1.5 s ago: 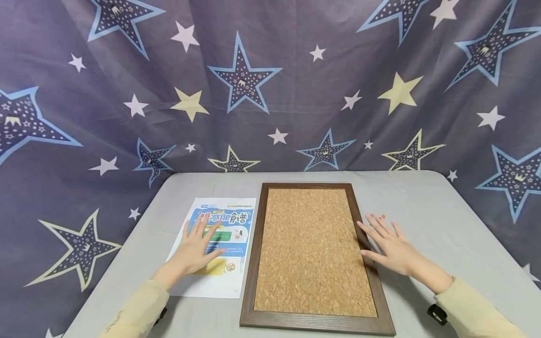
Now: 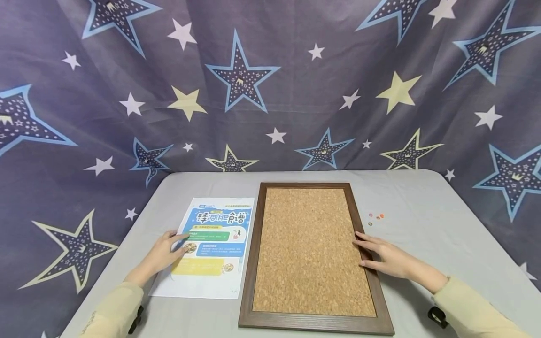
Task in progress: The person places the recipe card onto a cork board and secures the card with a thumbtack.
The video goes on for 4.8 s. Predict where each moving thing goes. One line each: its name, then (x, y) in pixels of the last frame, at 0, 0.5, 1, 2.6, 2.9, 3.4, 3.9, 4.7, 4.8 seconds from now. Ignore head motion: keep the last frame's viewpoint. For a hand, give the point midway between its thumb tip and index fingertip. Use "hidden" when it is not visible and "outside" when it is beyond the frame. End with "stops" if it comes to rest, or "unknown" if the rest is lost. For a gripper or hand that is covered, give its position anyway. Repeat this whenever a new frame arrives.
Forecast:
printed recipe card: (210, 242) (210, 242) (211, 242) (239, 226) (257, 227) (279, 225) (298, 231) (310, 238) (310, 238)
left hand: (183, 240) (182, 242) (180, 242) (200, 232) (215, 232) (236, 231) (254, 233) (264, 238) (264, 239)

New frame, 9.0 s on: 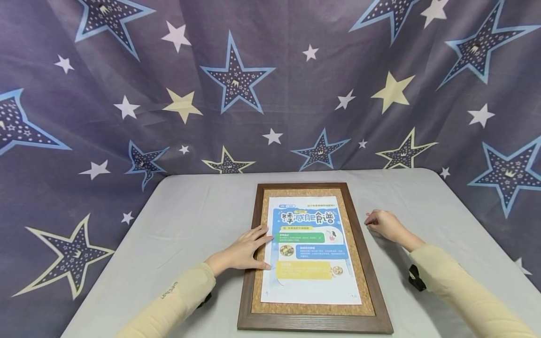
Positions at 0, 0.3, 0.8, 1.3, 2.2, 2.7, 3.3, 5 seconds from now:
dark thumbtack: (367, 223) (367, 223) (368, 222) (360, 213) (313, 201) (293, 202) (277, 206) (273, 206)
right hand: (360, 224) (361, 223) (362, 221) (354, 211) (308, 200) (287, 201) (272, 203) (267, 204)

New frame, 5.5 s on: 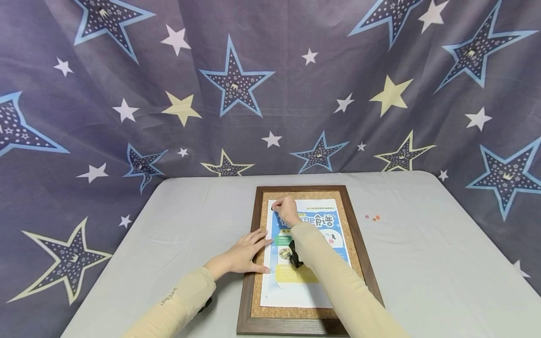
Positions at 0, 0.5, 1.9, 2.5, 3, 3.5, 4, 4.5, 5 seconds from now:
right hand: (268, 206) (267, 207) (292, 206) (312, 205) (335, 204) (351, 207) (356, 213) (360, 216) (361, 216)

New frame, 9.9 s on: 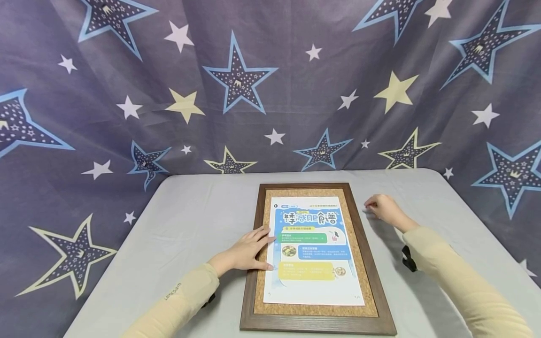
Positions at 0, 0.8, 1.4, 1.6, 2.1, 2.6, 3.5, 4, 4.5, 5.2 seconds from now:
pink thumbtack: (366, 207) (349, 205) (342, 206) stops
right hand: (360, 205) (344, 203) (336, 204) (335, 204) (331, 205) (333, 205) (331, 205) (331, 204) (331, 204) (335, 204)

